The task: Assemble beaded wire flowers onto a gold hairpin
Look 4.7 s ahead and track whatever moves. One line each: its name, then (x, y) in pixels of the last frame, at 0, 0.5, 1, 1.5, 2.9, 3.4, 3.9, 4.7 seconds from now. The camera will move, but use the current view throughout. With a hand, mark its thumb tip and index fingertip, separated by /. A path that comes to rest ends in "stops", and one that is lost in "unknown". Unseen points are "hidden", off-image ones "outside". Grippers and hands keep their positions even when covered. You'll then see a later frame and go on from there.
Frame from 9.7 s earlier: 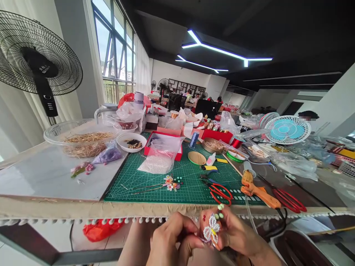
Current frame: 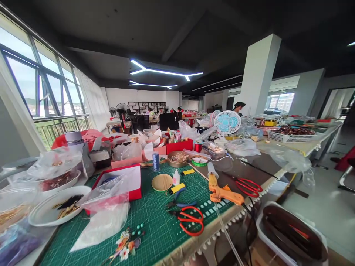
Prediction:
gold two-prong hairpin: hidden hidden hidden hidden outside outside outside (112, 265)

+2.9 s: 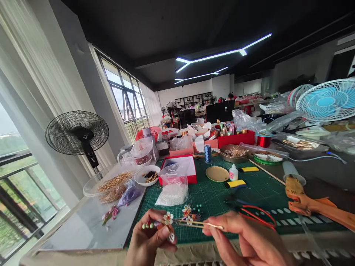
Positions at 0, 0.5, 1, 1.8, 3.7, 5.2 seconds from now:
beaded wire flower cluster: (166, 224) (176, 233) (178, 228) (169, 228) (193, 229) (205, 238)
gold two-prong hairpin: (200, 225) (193, 218) (192, 215) (190, 211) hidden outside
left hand: (170, 226)/(163, 226) (180, 238)/(173, 234) (182, 232)/(176, 229) (173, 232)/(166, 228) (195, 231)/(183, 226) unknown
right hand: (219, 221)/(218, 221) (188, 230)/(192, 238) (191, 207)/(189, 214) (188, 200)/(180, 196) (206, 233)/(203, 243) (214, 254)/(210, 253)

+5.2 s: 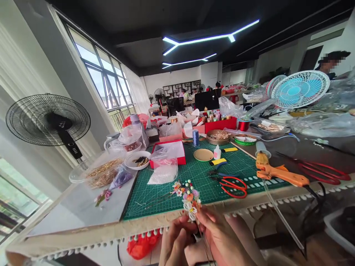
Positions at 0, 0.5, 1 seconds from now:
beaded wire flower cluster: (191, 202) (195, 194) (188, 210)
gold two-prong hairpin: (200, 235) (189, 237) (186, 256)
right hand: (199, 211)/(196, 212) (198, 207)/(200, 205) (194, 226)/(193, 223)

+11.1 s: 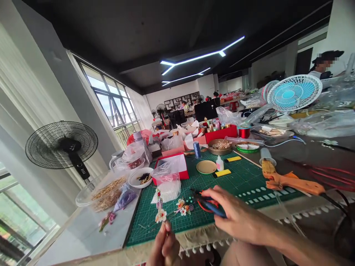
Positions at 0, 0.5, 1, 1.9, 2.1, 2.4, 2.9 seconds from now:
beaded wire flower cluster: hidden (156, 212) (152, 215) (158, 215) (159, 215) (164, 218) (163, 220)
blue-handled pliers: (207, 203) (194, 224) (183, 230) (179, 227) (179, 226) (181, 228) (180, 214)
right hand: (219, 214)/(203, 198) (205, 243)/(184, 214) (193, 253)/(176, 219) (187, 246)/(174, 219) (188, 244)/(174, 219) (189, 244)/(175, 221) (169, 229)/(175, 221)

